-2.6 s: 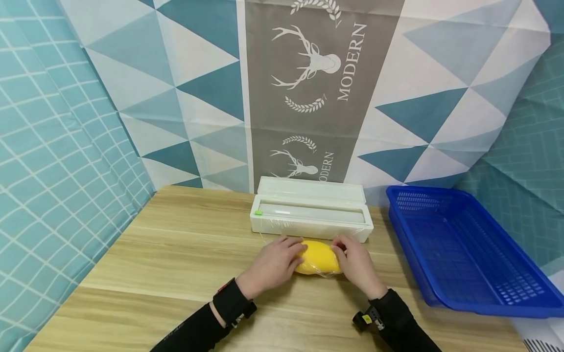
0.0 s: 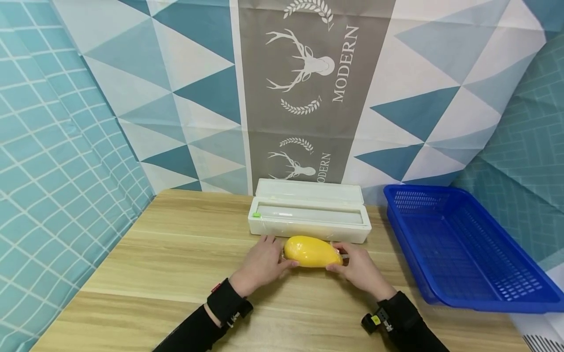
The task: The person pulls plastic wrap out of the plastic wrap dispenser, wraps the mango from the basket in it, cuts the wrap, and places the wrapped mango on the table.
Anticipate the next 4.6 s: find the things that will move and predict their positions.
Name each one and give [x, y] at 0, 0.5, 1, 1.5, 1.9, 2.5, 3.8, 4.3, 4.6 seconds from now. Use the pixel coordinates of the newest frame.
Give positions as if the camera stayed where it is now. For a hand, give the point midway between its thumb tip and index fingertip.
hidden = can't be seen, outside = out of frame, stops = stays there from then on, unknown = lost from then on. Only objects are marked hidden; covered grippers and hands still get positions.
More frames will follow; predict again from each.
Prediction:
left hand: [286, 258] [293, 250] [289, 248] [288, 251] [287, 246] [289, 239] [283, 239] stops
right hand: [324, 259] [323, 257] [322, 257] [323, 254] [324, 248] stops

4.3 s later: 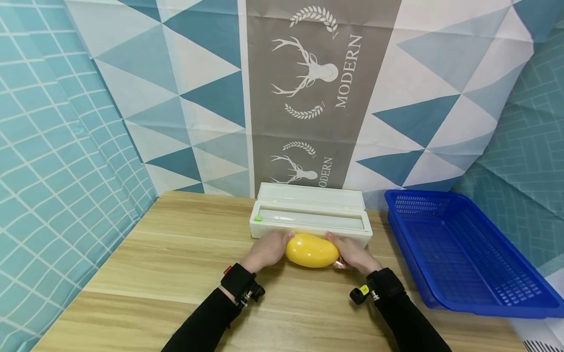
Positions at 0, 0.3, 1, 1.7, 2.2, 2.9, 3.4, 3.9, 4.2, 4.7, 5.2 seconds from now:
left hand: [283, 243] [283, 245] [284, 248] [285, 240] [302, 253] [296, 252] [296, 250] [296, 251] [294, 250] stops

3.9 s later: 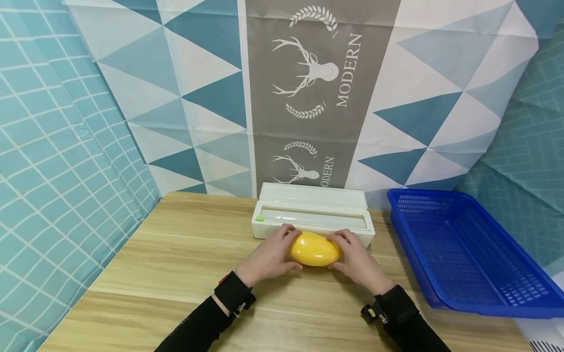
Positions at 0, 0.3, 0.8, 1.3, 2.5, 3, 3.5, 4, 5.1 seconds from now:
left hand: [297, 250] [295, 250] [293, 250] [292, 249] [291, 244] [291, 240] [288, 240] [285, 238] [281, 233]
right hand: [323, 255] [324, 253] [327, 253] [327, 249] [326, 246] [326, 243] [325, 242] [325, 238] [327, 245]

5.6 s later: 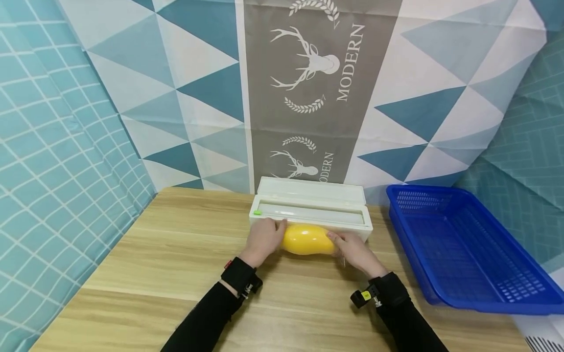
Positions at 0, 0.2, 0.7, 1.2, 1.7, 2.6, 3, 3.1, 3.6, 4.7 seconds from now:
left hand: [276, 232] [274, 228] [300, 245] [301, 246] [302, 246] [297, 246] [291, 243] stops
right hand: [327, 242] [328, 241] [328, 241] [332, 242] [338, 238] [317, 246] [319, 245] [319, 245] [318, 243] [320, 240]

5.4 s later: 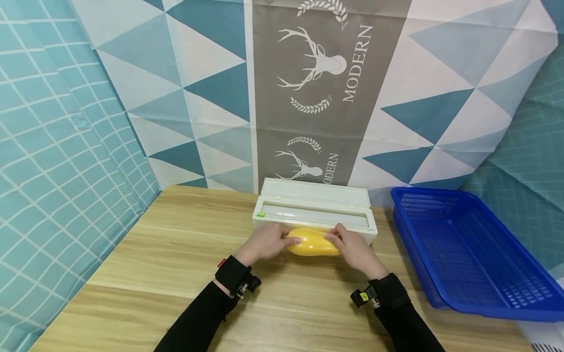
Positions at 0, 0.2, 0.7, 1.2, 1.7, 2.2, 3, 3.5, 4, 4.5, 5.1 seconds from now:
left hand: [289, 245] [291, 245] [292, 238] [291, 236] [289, 235] [303, 236] [304, 245] [304, 245] [302, 246] [298, 244] [296, 244]
right hand: [324, 238] [324, 241] [323, 241] [321, 239] [322, 240] [324, 243] [331, 236] [339, 240] [324, 247] stops

